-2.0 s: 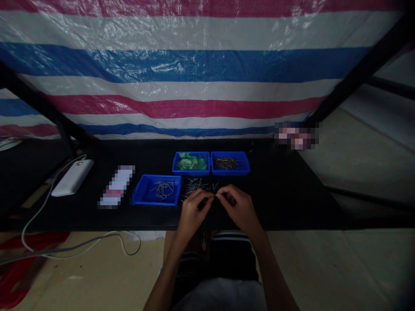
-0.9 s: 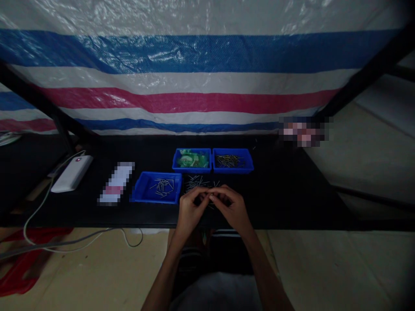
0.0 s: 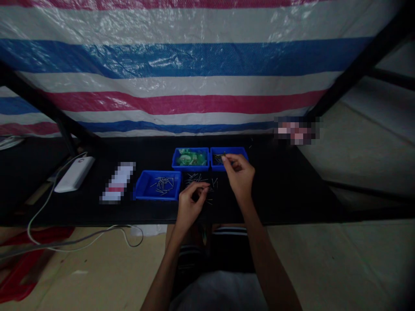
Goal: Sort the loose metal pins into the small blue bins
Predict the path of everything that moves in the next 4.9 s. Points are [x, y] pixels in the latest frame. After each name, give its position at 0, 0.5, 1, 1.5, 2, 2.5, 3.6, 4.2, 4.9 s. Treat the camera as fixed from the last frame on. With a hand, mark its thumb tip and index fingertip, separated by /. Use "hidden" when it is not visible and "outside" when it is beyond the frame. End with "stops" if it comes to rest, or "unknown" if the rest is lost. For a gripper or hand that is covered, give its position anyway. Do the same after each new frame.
thin metal pin: hidden [216, 184] [212, 185] [208, 188] [209, 190] [209, 190] [209, 188] hidden hidden
right hand: [225, 157]/[223, 158] [219, 186]/[219, 181] [216, 186]/[214, 188] [210, 190]/[208, 189] [210, 192]/[207, 190] [210, 192]/[207, 190] [211, 191]/[209, 190] [231, 164]/[233, 169] [215, 185]/[214, 182]

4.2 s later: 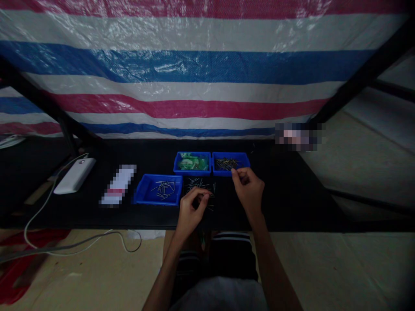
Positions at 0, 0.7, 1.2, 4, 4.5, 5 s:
thin metal pin: [214, 187] [215, 189] [211, 195] hidden hidden hidden
right hand: [234, 170]/[235, 175] [217, 190]/[215, 187] [213, 196]/[212, 196] unknown

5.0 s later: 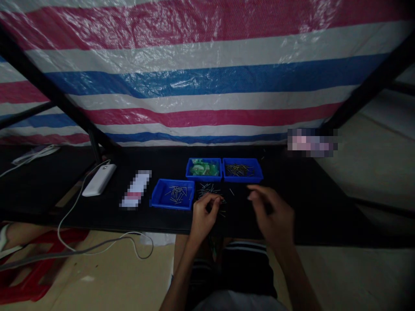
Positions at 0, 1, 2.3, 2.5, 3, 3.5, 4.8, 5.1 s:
thin metal pin: [231, 192] [221, 200] [223, 201] [223, 201] [223, 200] stops

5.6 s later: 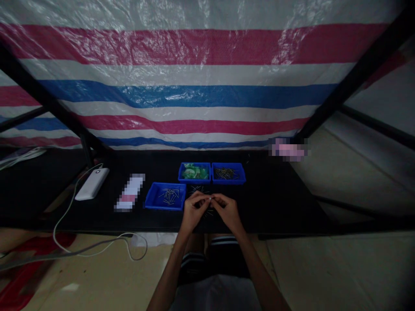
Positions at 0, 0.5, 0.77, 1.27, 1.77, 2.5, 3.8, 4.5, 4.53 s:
right hand: [211, 200]/[209, 198] [212, 201]/[209, 198] [212, 201]/[209, 199] [212, 201]/[209, 199] [212, 201]/[208, 198] [185, 193]/[181, 188] [210, 200]/[210, 201] stops

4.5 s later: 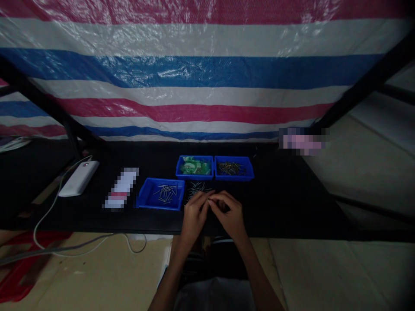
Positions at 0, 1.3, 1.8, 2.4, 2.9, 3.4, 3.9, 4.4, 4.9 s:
thin metal pin: [208, 199] [208, 200] [229, 170] hidden hidden hidden hidden hidden hidden
right hand: [211, 200]/[209, 200] [212, 201]/[210, 201] [231, 172]/[236, 167] [216, 203]/[215, 198] [218, 200]/[216, 200] [217, 199]/[215, 198] [229, 180]/[230, 172] [229, 184]/[229, 178] [229, 186]/[228, 181]

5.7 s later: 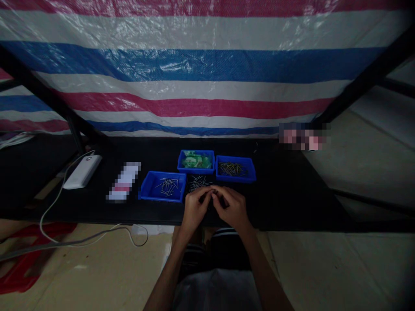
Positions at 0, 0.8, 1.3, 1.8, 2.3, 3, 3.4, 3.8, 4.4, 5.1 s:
thin metal pin: [212, 190] [211, 191] [210, 191] [211, 191] [211, 191] [211, 191] [220, 180] hidden hidden hidden
thin metal pin: [219, 194] [219, 194] [219, 194] [219, 194] [219, 194] [219, 194] [219, 194] [219, 194] [221, 192] [211, 188]
right hand: [216, 194]/[211, 186] [212, 194]/[210, 190] [213, 193]/[210, 190] [214, 192]/[210, 190] [214, 192]/[211, 190] [214, 192]/[210, 190] [223, 182]/[221, 179] [234, 176]/[236, 170] [224, 192]/[222, 193] [214, 192]/[213, 187]

